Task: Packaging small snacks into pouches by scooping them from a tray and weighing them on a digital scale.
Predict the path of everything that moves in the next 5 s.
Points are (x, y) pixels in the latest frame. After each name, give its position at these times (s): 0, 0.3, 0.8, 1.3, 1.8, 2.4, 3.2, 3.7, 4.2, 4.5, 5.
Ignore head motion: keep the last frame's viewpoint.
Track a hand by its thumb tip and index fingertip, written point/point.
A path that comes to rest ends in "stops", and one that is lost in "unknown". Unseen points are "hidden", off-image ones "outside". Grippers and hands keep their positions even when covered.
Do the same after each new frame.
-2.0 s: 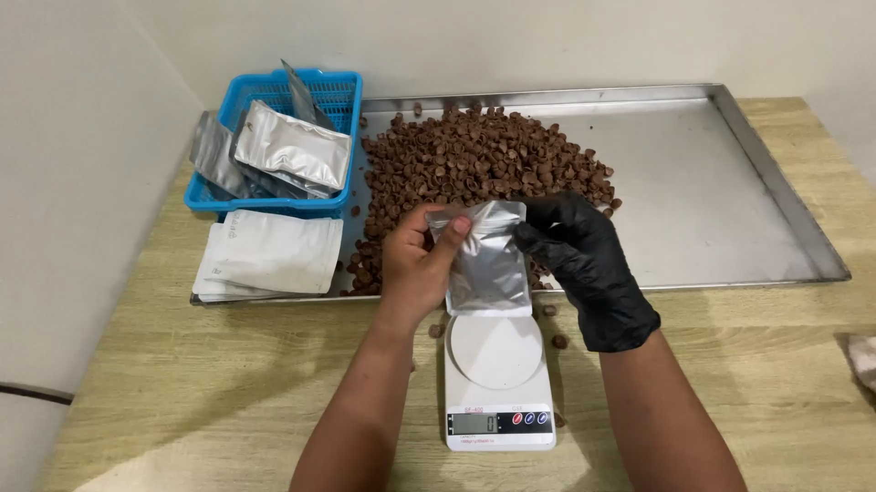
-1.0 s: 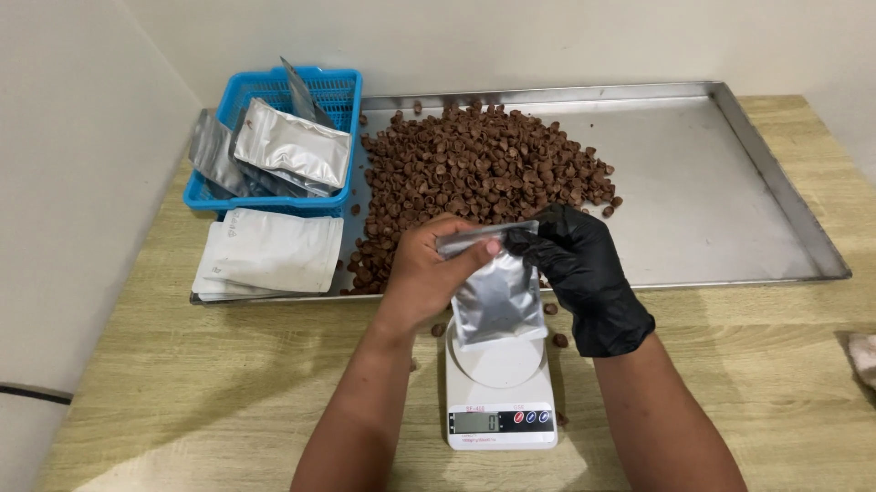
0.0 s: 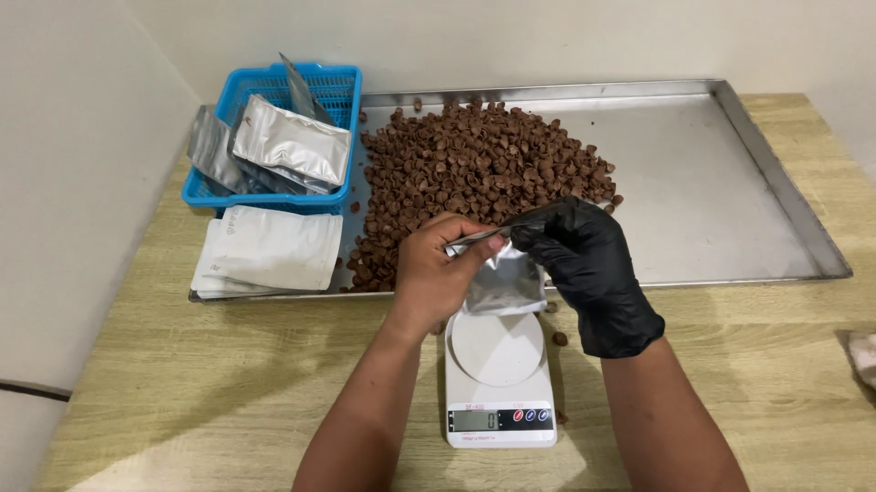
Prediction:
silver foil pouch: (504, 273) (503, 280) (502, 282) (501, 283) (502, 273) (502, 272) (497, 266) (505, 272) (495, 243) (417, 161) (309, 86)
left hand: (496, 239)/(493, 236) (507, 238)/(502, 230) (509, 254)/(494, 243) (507, 245)/(496, 238) (493, 236)/(485, 231) (471, 228)/(470, 245) (478, 227)/(478, 235) (479, 228)/(461, 258) (454, 214)/(458, 219) (386, 177)/(374, 167) (286, 86)/(290, 58)
right hand: (511, 235)/(518, 223) (524, 243)/(532, 221) (521, 242)/(527, 222) (522, 246)/(533, 221) (533, 239)/(544, 216) (528, 235)/(534, 222) (523, 234)/(536, 227) (521, 235)/(532, 225) (586, 199)/(586, 197) (581, 216)/(560, 215) (575, 222)/(556, 222)

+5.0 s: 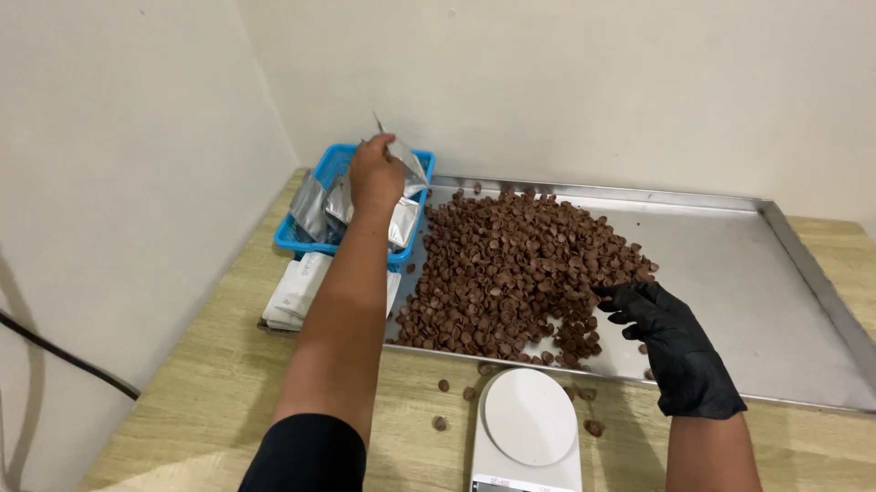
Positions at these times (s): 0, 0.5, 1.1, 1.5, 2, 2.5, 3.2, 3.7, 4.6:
white pouch with foil lining: (312, 287) (312, 287) (318, 284) (347, 230) (516, 265) (481, 253) (511, 275) (505, 266) (538, 316)
left hand: (385, 156)/(392, 135) (425, 273)/(399, 263) (369, 282)/(367, 256) (350, 257)/(325, 206) (492, 277)/(472, 220) (527, 296)/(522, 257) (549, 329)/(534, 328) (511, 299)/(503, 318) (564, 402)/(559, 276)
right hand: (622, 303)/(603, 301) (619, 293)/(615, 305) (615, 292)/(624, 289) (612, 291)/(618, 285) (562, 324)/(578, 294) (542, 311)/(549, 296) (561, 320)/(559, 304) (558, 316)/(564, 326) (548, 319)/(552, 328)

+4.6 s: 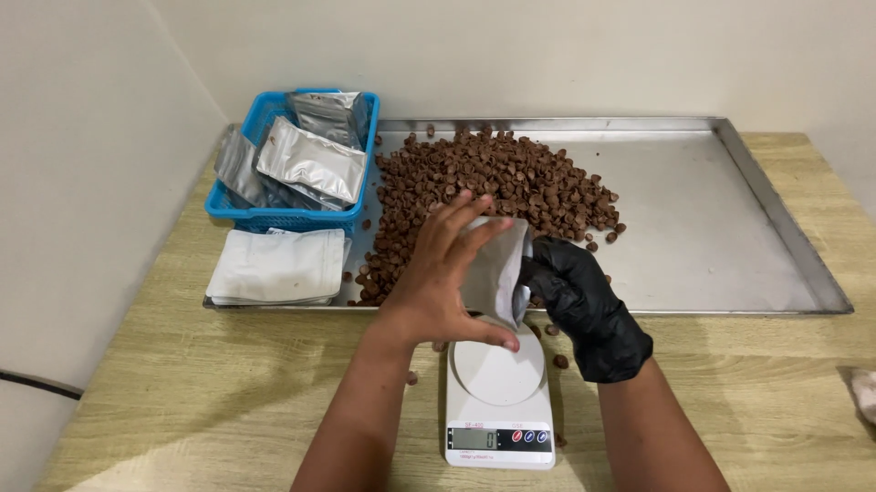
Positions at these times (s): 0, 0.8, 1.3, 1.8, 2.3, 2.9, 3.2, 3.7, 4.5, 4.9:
white pouch with foil lining: (489, 265) (476, 258) (487, 265) (492, 265) (485, 263) (469, 244) (466, 249) (462, 236) (470, 252) (466, 248)
left hand: (523, 349)/(508, 220) (504, 319)/(483, 206) (508, 319)/(499, 214) (481, 259)/(462, 225) (436, 234)/(439, 240) (447, 203)/(431, 211) (449, 220)/(439, 220) (441, 216)/(447, 222) (442, 215)/(435, 215) (428, 216)/(407, 209)
right hand: (503, 267)/(508, 275) (508, 264)/(510, 245) (498, 278)/(497, 264) (506, 271)/(508, 257) (530, 258)/(530, 246) (492, 268)/(484, 260) (485, 275)/(494, 249) (496, 284)/(491, 260) (500, 274)/(516, 226) (510, 261)/(522, 228)

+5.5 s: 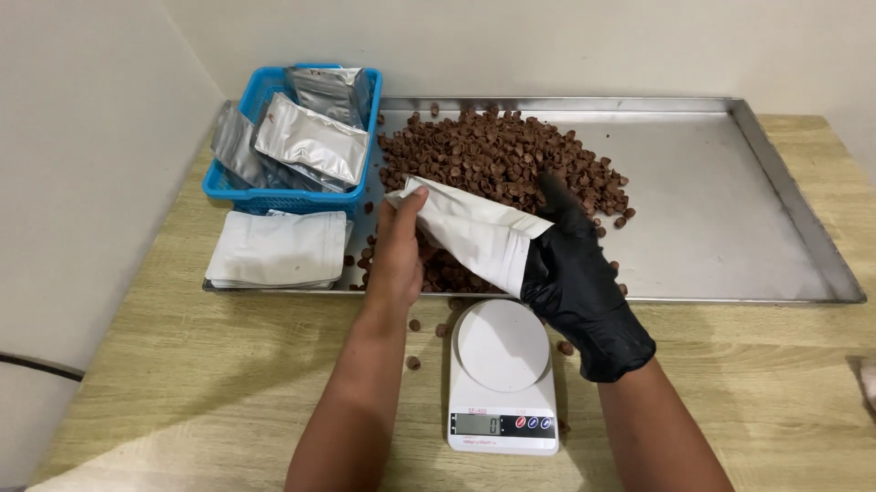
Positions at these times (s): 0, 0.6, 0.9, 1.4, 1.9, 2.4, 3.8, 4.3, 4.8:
white pouch with foil lining: (474, 232) (474, 231) (462, 229) (465, 231) (452, 217) (448, 215) (427, 201) (426, 210) (442, 214)
left hand: (435, 179)/(403, 184) (514, 275)/(513, 203) (492, 265)/(481, 191) (497, 273)/(478, 190) (476, 254)/(451, 182) (465, 250)/(442, 177) (445, 236)/(415, 161) (446, 248)/(427, 171) (465, 251)/(452, 176)
right hand: (514, 242)/(524, 223) (513, 244)/(517, 226) (546, 227)/(550, 204) (535, 252)/(548, 204) (475, 257)/(489, 208) (491, 263)/(499, 242) (546, 143)/(555, 127) (473, 152)/(478, 135) (500, 204)/(493, 175)

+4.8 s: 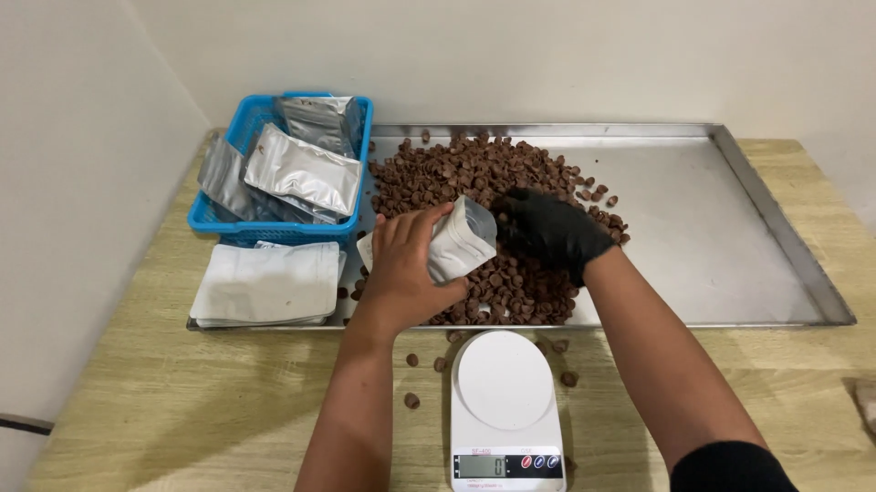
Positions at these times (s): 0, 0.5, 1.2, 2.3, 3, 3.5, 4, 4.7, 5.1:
handful of brown snacks: hidden hidden (540, 231) (544, 227) (527, 214) (520, 213) (512, 217) hidden hidden
left hand: (464, 283)/(449, 207) (490, 289)/(459, 211) (495, 284)/(475, 211) (500, 285)/(477, 227) (496, 277)/(474, 223) (496, 274)/(469, 221) (497, 272)/(466, 217) (495, 268)/(458, 213) (480, 246)/(414, 185)
right hand: (495, 230)/(487, 201) (516, 270)/(529, 213) (521, 248)/(526, 221) (561, 198)/(538, 195) (563, 183)/(523, 175) (572, 180)/(517, 173) (580, 165)/(503, 162) (608, 158)/(530, 139) (527, 227)/(554, 199)

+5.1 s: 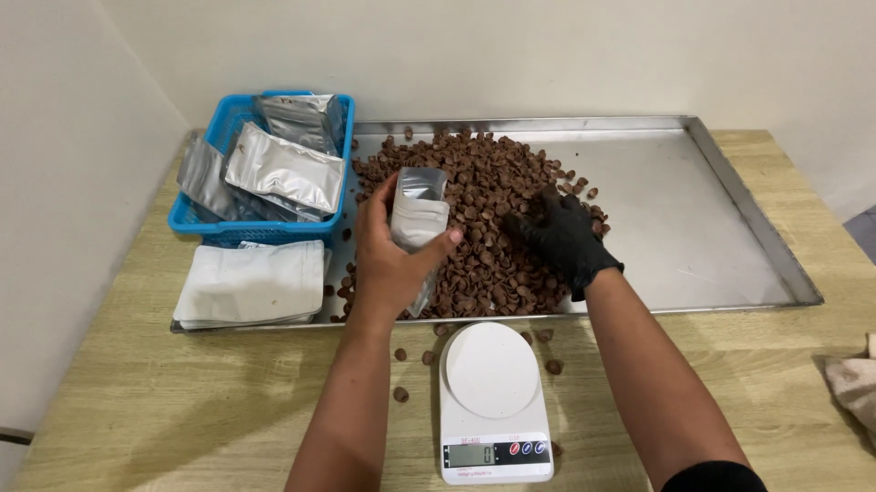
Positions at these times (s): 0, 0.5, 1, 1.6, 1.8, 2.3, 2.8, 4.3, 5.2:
white pouch with foil lining: (418, 232) (431, 233) (436, 240) stops
handful of brown snacks: hidden hidden hidden (526, 204) (530, 207) (526, 209) (523, 206) (502, 204) (504, 216)
left hand: (461, 240)/(396, 182) (471, 264)/(429, 199) (481, 272)/(441, 208) (481, 267)/(444, 206) (482, 267)/(446, 209) (482, 263)/(445, 205) (489, 267)/(458, 210) stops
right hand: (510, 223)/(536, 195) (478, 235)/(507, 195) (480, 251)/(499, 201) (514, 197)/(524, 182) (544, 176)/(522, 178) (563, 170)/(519, 177) (565, 169)/(521, 173) (563, 168)/(505, 152) (573, 166)/(501, 153)

